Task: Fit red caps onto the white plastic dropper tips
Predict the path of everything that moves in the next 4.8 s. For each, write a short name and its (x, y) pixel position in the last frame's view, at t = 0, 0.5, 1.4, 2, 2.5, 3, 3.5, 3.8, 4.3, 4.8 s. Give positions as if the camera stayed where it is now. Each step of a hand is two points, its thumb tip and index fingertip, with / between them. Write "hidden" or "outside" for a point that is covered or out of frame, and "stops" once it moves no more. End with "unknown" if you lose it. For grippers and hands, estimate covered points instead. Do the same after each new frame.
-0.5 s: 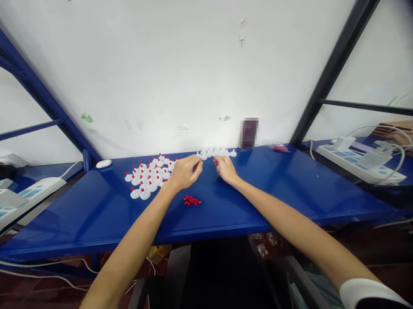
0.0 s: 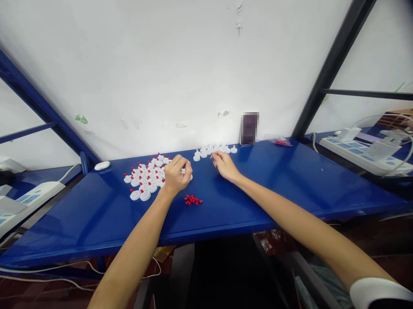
left hand: (188, 163)/(189, 171) (195, 165)/(194, 174) (195, 165)/(194, 174) (197, 166)/(195, 175) (197, 167)/(194, 175) (197, 167)/(195, 175) (200, 171)/(198, 179) (200, 171)/(199, 178) (202, 169)/(203, 166) (207, 175)/(214, 172)
right hand: (214, 156)/(211, 160) (213, 157)/(217, 162) (209, 157)/(213, 172) (207, 161)/(218, 171) (205, 162)/(217, 174) (209, 165)/(211, 171) (206, 168)/(206, 168) (205, 176)/(203, 170) (206, 174)/(199, 163) (229, 154)/(229, 154)

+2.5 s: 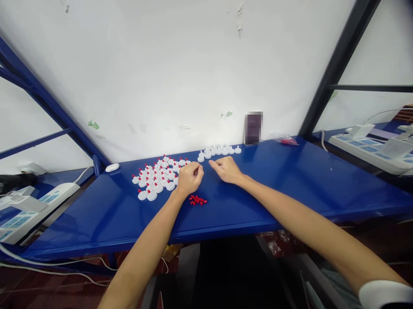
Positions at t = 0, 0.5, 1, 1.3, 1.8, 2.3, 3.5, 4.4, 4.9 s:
white plastic dropper tip: (238, 150) (238, 150) (238, 150) (238, 150) (238, 150) (237, 151) (211, 171) stops
left hand: (201, 167)/(199, 176) (201, 167)/(199, 175) (204, 171)/(202, 179) (204, 171)/(203, 178) (206, 170)/(207, 167) (211, 175)/(218, 172) (196, 162)/(200, 169) stops
right hand: (209, 162)/(221, 174) (213, 165)/(215, 171) (211, 169)/(210, 168) (209, 176)/(208, 170) (210, 174)/(203, 163) (233, 154)/(233, 154) (211, 171)/(205, 165) (200, 196)/(194, 200) (200, 193)/(198, 196)

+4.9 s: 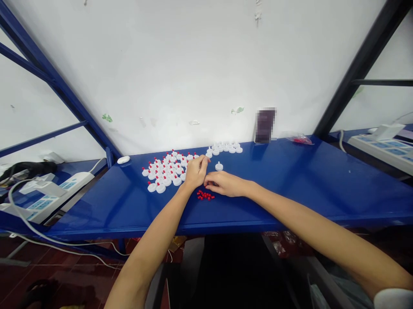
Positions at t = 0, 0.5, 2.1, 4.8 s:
small red cap: (206, 185) (221, 160) stops
left hand: (207, 158)/(211, 164) (207, 158)/(211, 164) (214, 164)/(215, 168) unknown
right hand: (208, 188)/(206, 190) (221, 161)/(220, 161) (221, 164)/(218, 163) (220, 164)/(217, 165)

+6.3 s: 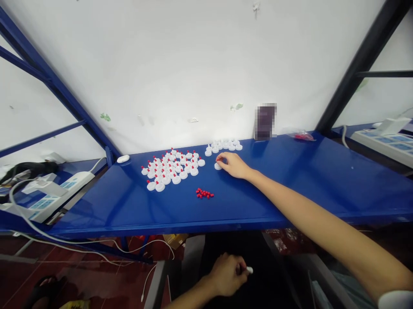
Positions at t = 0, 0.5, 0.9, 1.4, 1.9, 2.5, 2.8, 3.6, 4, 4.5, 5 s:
white plastic dropper tip: (217, 167) (217, 167) (217, 167) (218, 166) (213, 165) (213, 161) (209, 167) (205, 166) stops
small red cap: (219, 159) (217, 160) (217, 159) (218, 159) (215, 159) (212, 157) (208, 161) (203, 160) stops
left hand: (247, 274)/(247, 275) (248, 270)/(249, 272) (250, 271)/(248, 269) (243, 260)/(245, 264) (222, 205)/(229, 206) (209, 170)/(206, 144) (208, 172)/(210, 158) (204, 168)/(207, 162) (205, 170)/(205, 165) (205, 170)/(203, 168) (207, 169)/(202, 169)
right hand: (219, 162)/(216, 162) (218, 163)/(216, 163) (217, 164)/(215, 161) (218, 170)/(215, 159) (214, 169)/(210, 159) (212, 166)/(210, 162) (209, 170)/(208, 166) (210, 171)/(209, 171) stops

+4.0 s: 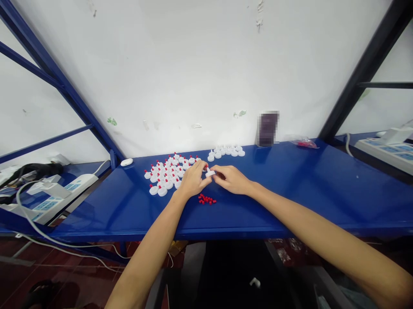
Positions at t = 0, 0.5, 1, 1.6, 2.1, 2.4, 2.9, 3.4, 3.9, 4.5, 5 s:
right hand: (214, 177)/(211, 177) (214, 177)/(212, 178) (213, 177)/(212, 178) (212, 175)/(210, 174) (213, 176)/(210, 175) (213, 176)/(211, 176) (212, 176)/(210, 176) (213, 176)/(211, 176) (213, 177)/(212, 179) (217, 176)/(213, 178) (218, 168)/(216, 166)

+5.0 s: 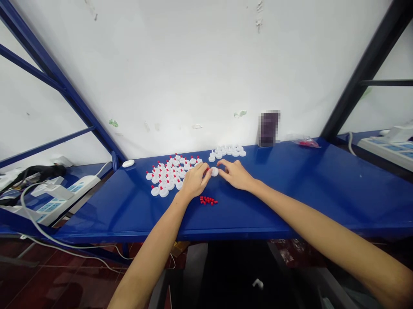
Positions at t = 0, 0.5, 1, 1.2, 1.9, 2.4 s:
white plastic dropper tip: (214, 172) (202, 176) (202, 174) hidden hidden hidden
white plastic dropper tip: (243, 154) (242, 154) (226, 173) (217, 183) (220, 179) (220, 179)
left hand: (211, 170)/(209, 175) (207, 174)/(202, 176) (208, 172)/(208, 173) (213, 175)/(212, 178) (213, 180)/(213, 182) (217, 200)/(212, 190)
right hand: (219, 169)/(217, 167) (239, 159)/(238, 151) (222, 178)/(219, 176) (214, 188)/(211, 185) (216, 181)/(216, 179) (215, 183)/(215, 177)

